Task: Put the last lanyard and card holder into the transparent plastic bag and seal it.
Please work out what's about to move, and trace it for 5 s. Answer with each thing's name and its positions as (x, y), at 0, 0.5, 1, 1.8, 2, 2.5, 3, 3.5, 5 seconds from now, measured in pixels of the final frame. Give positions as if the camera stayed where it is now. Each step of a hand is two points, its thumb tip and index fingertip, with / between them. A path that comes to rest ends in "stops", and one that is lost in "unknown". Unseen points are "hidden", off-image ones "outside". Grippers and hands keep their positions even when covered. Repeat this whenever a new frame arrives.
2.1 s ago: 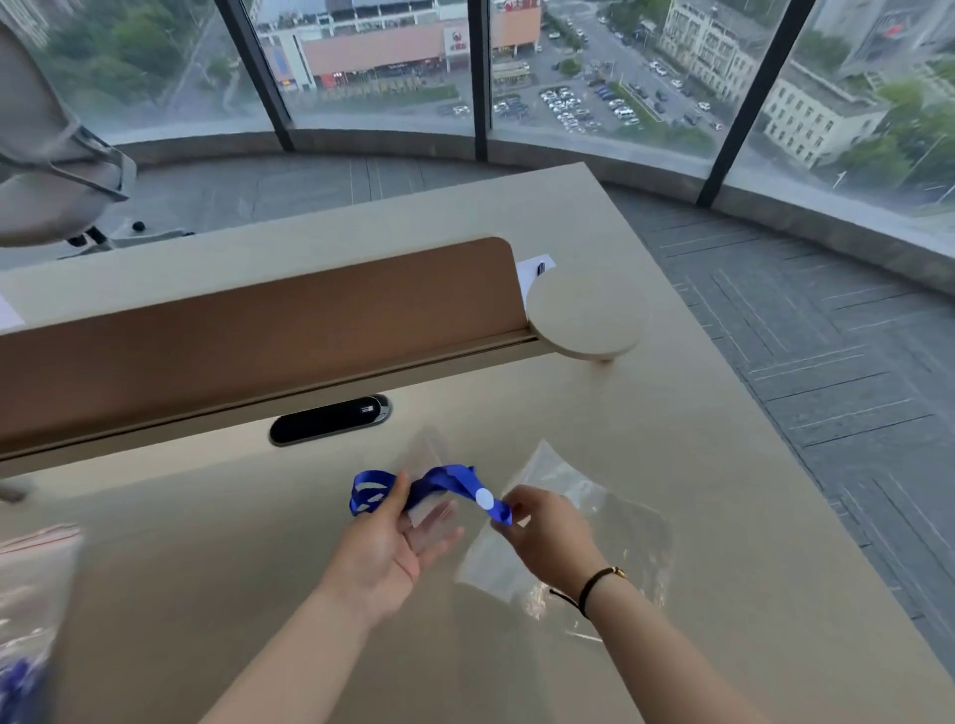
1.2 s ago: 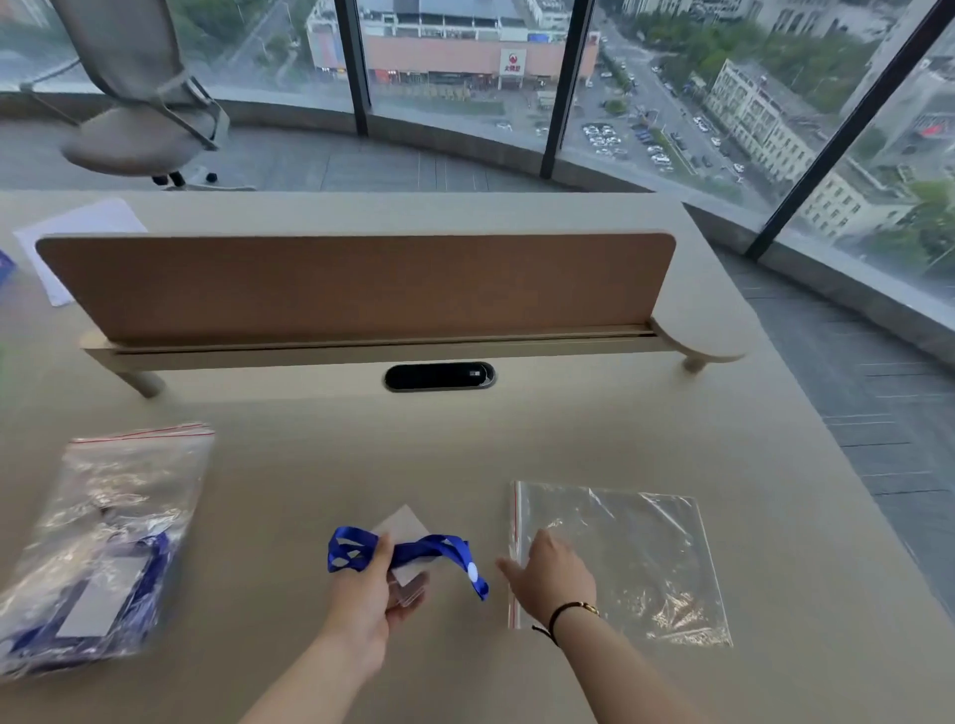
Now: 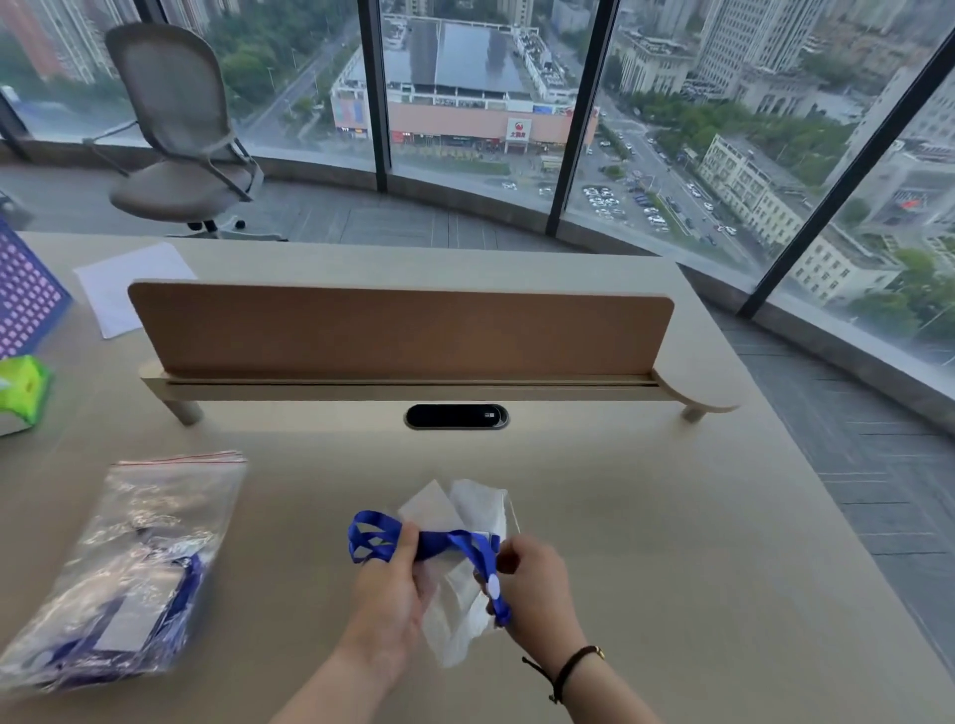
blue lanyard with card holder: (427, 542) (412, 566) (425, 603) (431, 549) (416, 540) (431, 571) (432, 599) (319, 616) (49, 677)
transparent zip bag: (466, 579) (463, 598) (457, 608) (483, 523) (453, 518) (447, 577) (443, 541) (356, 562) (79, 590)
left hand: (414, 528)/(444, 544) (387, 542)/(377, 599) (414, 581)/(369, 622) (438, 578)/(463, 566) (437, 561)/(440, 545) (423, 571)/(404, 595) (387, 558)/(379, 567) (290, 546)/(292, 553) outside
right hand: (490, 577)/(495, 586) (477, 559)/(483, 584) (467, 542)/(485, 570) (422, 575)/(443, 607) (416, 580)/(445, 606) (486, 538)/(504, 567) (475, 496)/(489, 529) (422, 582)/(432, 565) (48, 495)/(57, 488)

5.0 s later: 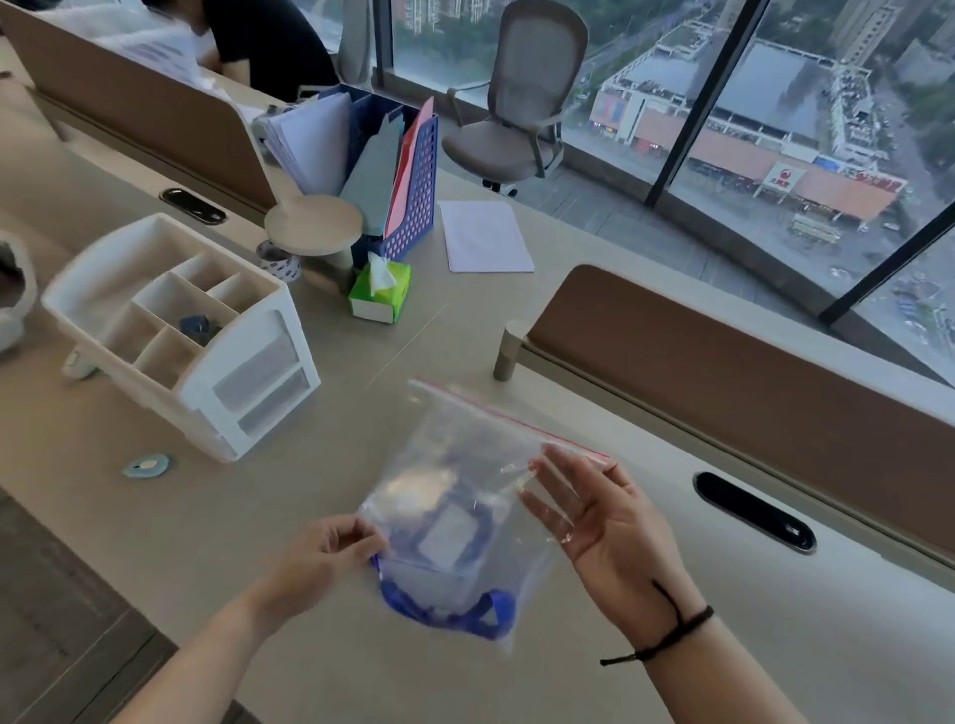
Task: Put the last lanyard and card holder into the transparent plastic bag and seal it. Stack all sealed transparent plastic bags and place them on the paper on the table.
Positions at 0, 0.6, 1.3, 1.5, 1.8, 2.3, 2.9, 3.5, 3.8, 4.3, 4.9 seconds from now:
blue lanyard with card holder: (446, 585) (434, 539) (434, 533) (434, 533) (434, 533) (434, 533) (424, 538) (422, 547) (436, 548) (484, 554) outside
transparent zip bag: (467, 515) (457, 487) (458, 476) (458, 476) (458, 476) (458, 476) (453, 482) (453, 491) (464, 491) (498, 516) outside
stack of clear bags filled with lanyards: (442, 511) (442, 511) (442, 511) (442, 511) (442, 511) (442, 511) (445, 500) (444, 510) (455, 508) (494, 530) outside
left hand: (385, 540)/(386, 555) (414, 461)/(395, 439) (460, 556)/(435, 510) (462, 557)/(438, 507) (462, 555)/(439, 509) (429, 471)/(395, 449) (417, 467)/(403, 473) (425, 451)/(406, 466) (428, 456)/(413, 466) (450, 482)/(450, 498) (732, 651)/(745, 685)
right hand: (569, 465)/(555, 452) (547, 424)/(545, 422) (451, 511)/(459, 478) (452, 509)/(459, 479) (453, 509)/(459, 477) (476, 474)/(486, 450) (492, 492)/(498, 491) (491, 494)/(484, 493) (512, 498)/(497, 501) (560, 529)/(546, 530) outside

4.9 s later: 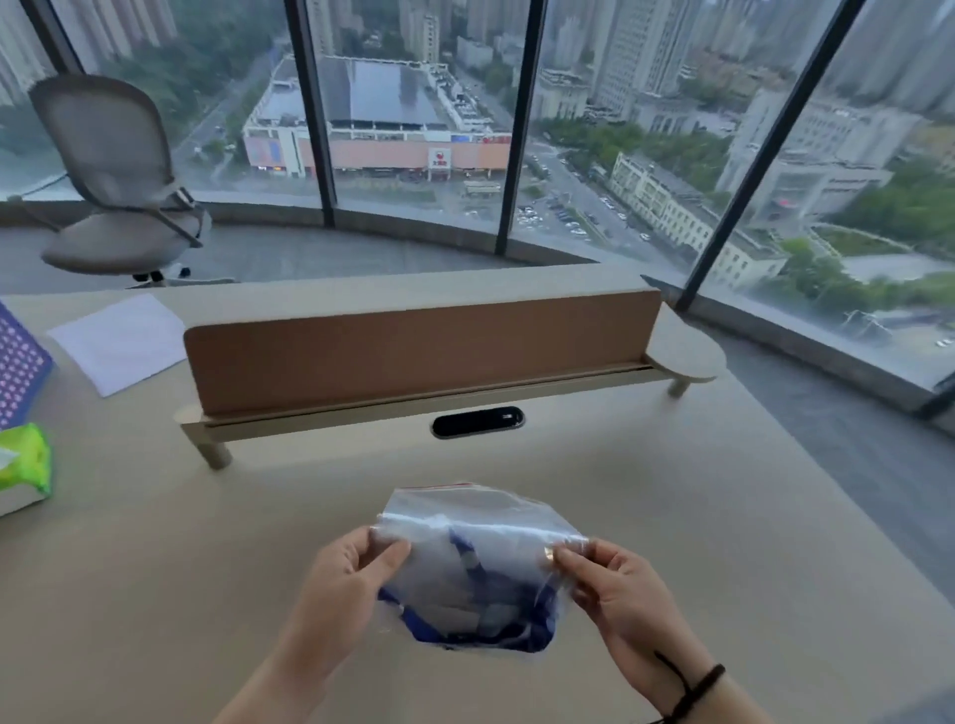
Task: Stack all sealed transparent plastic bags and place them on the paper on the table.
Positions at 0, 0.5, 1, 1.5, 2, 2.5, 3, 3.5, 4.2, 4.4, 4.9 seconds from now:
blue lanyard with card holder: (470, 606) (815, 707) outside outside outside outside outside (915, 248) (760, 203) (711, 188) (615, 171)
transparent zip bag: (475, 564) (866, 666) outside outside outside outside outside (929, 230) (770, 183) (720, 169) (623, 150)
stack of clear bags filled with lanyards: (475, 576) (872, 680) outside outside outside outside outside (943, 228) (780, 179) (728, 165) (629, 147)
left hand: (404, 549)/(415, 565) (765, 608)/(780, 625) outside outside outside outside outside (892, 216)/(899, 216) (748, 185)/(751, 188) (701, 175)/(703, 177) (615, 155)/(612, 156)
right hand: (558, 560)/(547, 564) outside/(938, 678) outside outside outside outside outside (935, 216)/(925, 214) (756, 168)/(752, 165) (710, 155)/(706, 154) (606, 140)/(602, 137)

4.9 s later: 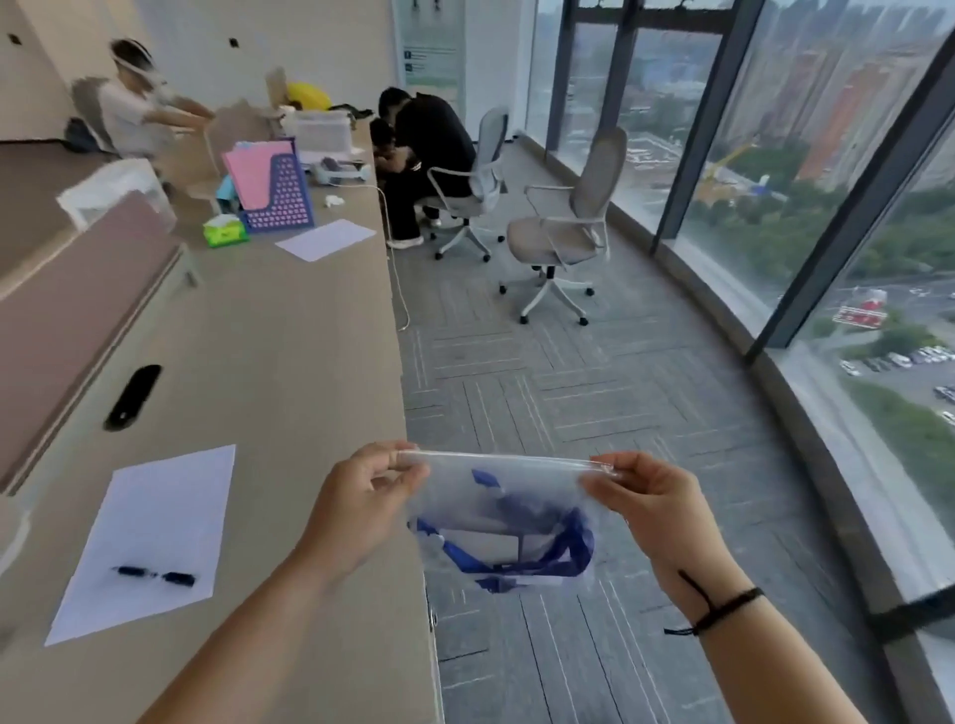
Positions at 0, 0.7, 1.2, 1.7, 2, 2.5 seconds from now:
blue lanyard with card holder: (503, 548) (409, 435) (303, 415) (271, 412) (245, 439) (216, 485)
transparent zip bag: (501, 518) (397, 424) (284, 411) (258, 415) (231, 441) (207, 487)
stack of clear bags filled with lanyards: (501, 530) (402, 429) (290, 413) (263, 414) (245, 438) (231, 482)
left hand: (422, 466)/(425, 461) (318, 448)/(319, 452) (239, 454)/(245, 445) (232, 465)/(246, 438) (178, 496)/(194, 482) (155, 534)/(138, 545)
right hand: (583, 484)/(588, 469) (414, 370)/(410, 359) (304, 367)/(292, 360) (273, 387)/(266, 387) (200, 408)/(204, 408) (157, 458)/(163, 457)

